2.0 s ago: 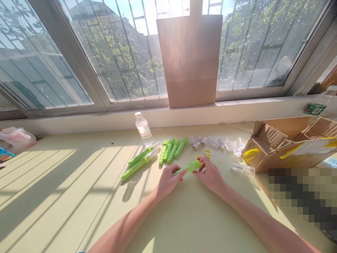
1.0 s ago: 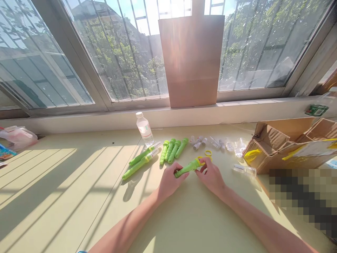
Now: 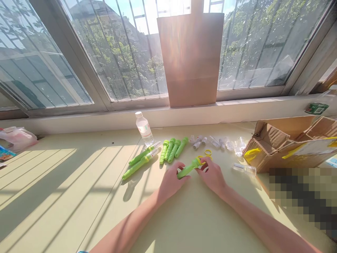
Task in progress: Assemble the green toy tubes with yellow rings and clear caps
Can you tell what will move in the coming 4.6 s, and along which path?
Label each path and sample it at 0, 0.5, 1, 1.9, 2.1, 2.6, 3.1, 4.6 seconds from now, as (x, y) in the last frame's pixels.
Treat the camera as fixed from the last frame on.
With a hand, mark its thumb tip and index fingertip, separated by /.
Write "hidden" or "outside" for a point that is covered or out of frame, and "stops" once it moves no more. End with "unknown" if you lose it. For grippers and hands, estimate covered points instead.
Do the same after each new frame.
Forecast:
left hand: (188, 176)/(185, 171) (188, 173)/(185, 175) (188, 170)/(185, 175) (190, 175)/(185, 172) (190, 173)/(184, 174) (190, 170)/(185, 174) (189, 173)/(183, 172) (190, 169)/(184, 176)

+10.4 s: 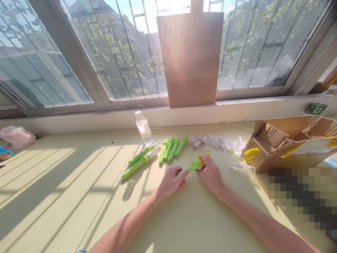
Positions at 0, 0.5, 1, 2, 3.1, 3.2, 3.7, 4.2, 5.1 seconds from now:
left hand: (189, 171)/(184, 181) (190, 170)/(186, 177) (189, 172)/(184, 176) (190, 174)/(187, 174) (191, 170)/(187, 178) (191, 169)/(187, 177) (193, 173)/(189, 179) stops

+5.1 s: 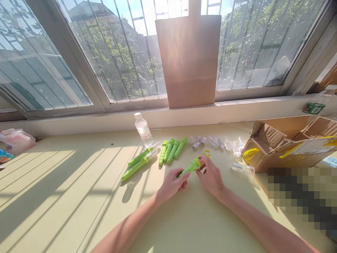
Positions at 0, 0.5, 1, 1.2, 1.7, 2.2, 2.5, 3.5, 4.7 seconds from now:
left hand: (192, 173)/(188, 181) (191, 172)/(188, 178) (191, 174)/(185, 175) (191, 174)/(185, 177) (189, 170)/(185, 177) (192, 175)/(184, 175) (191, 172)/(186, 177) (188, 168)/(187, 179) (187, 173)/(186, 172)

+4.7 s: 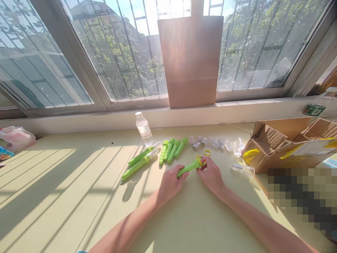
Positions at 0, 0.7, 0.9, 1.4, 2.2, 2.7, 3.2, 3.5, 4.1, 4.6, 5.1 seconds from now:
left hand: (187, 173)/(186, 172) (189, 172)/(186, 171) (186, 174)/(185, 170) (188, 174)/(184, 175) (187, 168)/(183, 174) (191, 174)/(184, 179) (188, 170)/(184, 183) (192, 177)/(185, 176) (188, 172)/(184, 179) (191, 177)/(185, 172) (184, 173)/(185, 171)

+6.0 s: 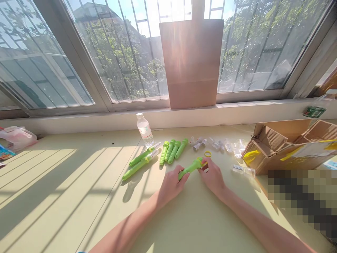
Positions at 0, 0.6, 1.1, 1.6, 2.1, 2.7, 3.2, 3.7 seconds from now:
left hand: (187, 174)/(184, 175) (187, 176)/(183, 180) (187, 176)/(182, 183) (189, 176)/(180, 184) (189, 173)/(181, 183) (189, 173)/(181, 183) (191, 176)/(182, 180) (192, 178)/(185, 177)

